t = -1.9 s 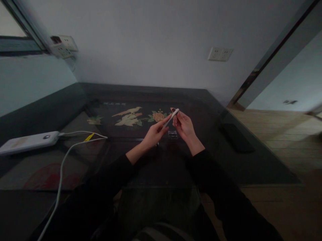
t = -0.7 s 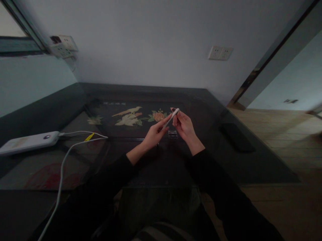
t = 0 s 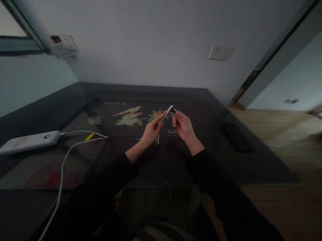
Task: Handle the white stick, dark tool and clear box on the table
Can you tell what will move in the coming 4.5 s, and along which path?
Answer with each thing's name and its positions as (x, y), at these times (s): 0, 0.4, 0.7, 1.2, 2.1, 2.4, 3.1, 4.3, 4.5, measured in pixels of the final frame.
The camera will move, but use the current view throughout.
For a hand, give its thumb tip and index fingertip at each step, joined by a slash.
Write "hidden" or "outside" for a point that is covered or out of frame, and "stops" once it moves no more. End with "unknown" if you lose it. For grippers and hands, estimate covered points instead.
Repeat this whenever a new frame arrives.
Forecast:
white stick: (165, 115) (168, 117) (171, 118) (165, 115) (170, 117) (166, 115) (169, 117) (167, 116) (170, 117)

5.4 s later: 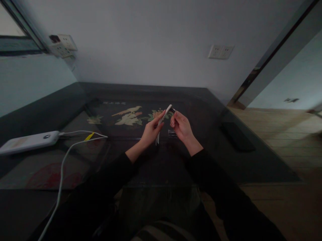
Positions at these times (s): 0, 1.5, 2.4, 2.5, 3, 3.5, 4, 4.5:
white stick: (165, 114) (168, 116) (165, 116) (166, 116) (169, 118) (153, 117) (151, 127) (150, 133)
left hand: (164, 124)/(165, 112) (166, 126)/(168, 113) (165, 125)/(167, 112) (166, 125)/(167, 112) (169, 128)/(169, 114) (154, 116)/(156, 119) (153, 122)/(154, 124) (151, 127)/(152, 124)

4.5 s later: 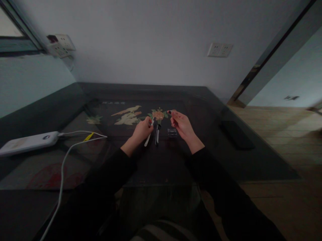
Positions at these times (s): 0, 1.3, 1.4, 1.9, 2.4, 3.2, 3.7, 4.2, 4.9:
white stick: (150, 132) hidden hidden (153, 125) stops
small dark metal piece: (170, 112) (165, 126) (165, 126) (167, 125) (168, 126) (172, 126) (172, 130) (172, 131) (172, 132)
left hand: (151, 127)/(152, 124) (163, 130)/(166, 128) (164, 129)/(166, 128) (166, 127)/(166, 124) (166, 128)/(166, 126) (163, 130)/(168, 127) (165, 134)/(169, 133) stops
right hand: (170, 111)/(167, 114) (163, 128)/(165, 128) (163, 128)/(164, 128) (168, 124)/(170, 127) (168, 126)/(170, 127) (172, 124)/(174, 126) (171, 129)/(172, 130) (171, 129)/(172, 130) (172, 138)/(171, 129)

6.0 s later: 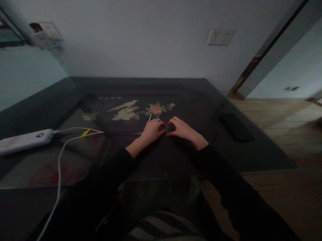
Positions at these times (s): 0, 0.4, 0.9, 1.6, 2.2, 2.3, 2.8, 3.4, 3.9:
small dark metal piece: (169, 128) (169, 128) (170, 127) (170, 126) (169, 124) (170, 123) (166, 118) stops
left hand: (165, 130)/(165, 129) (166, 129)/(165, 128) (166, 129)/(165, 129) (166, 127)/(166, 127) (165, 125)/(164, 124) (166, 123)/(164, 123) (166, 118)/(164, 120) (167, 121)/(165, 113) (168, 123)/(168, 112)
right hand: (167, 135)/(168, 128) (166, 135)/(168, 128) (166, 135)/(168, 127) (167, 135)/(168, 127) (170, 130)/(169, 121) (169, 127)/(168, 120) (165, 121)/(166, 120) stops

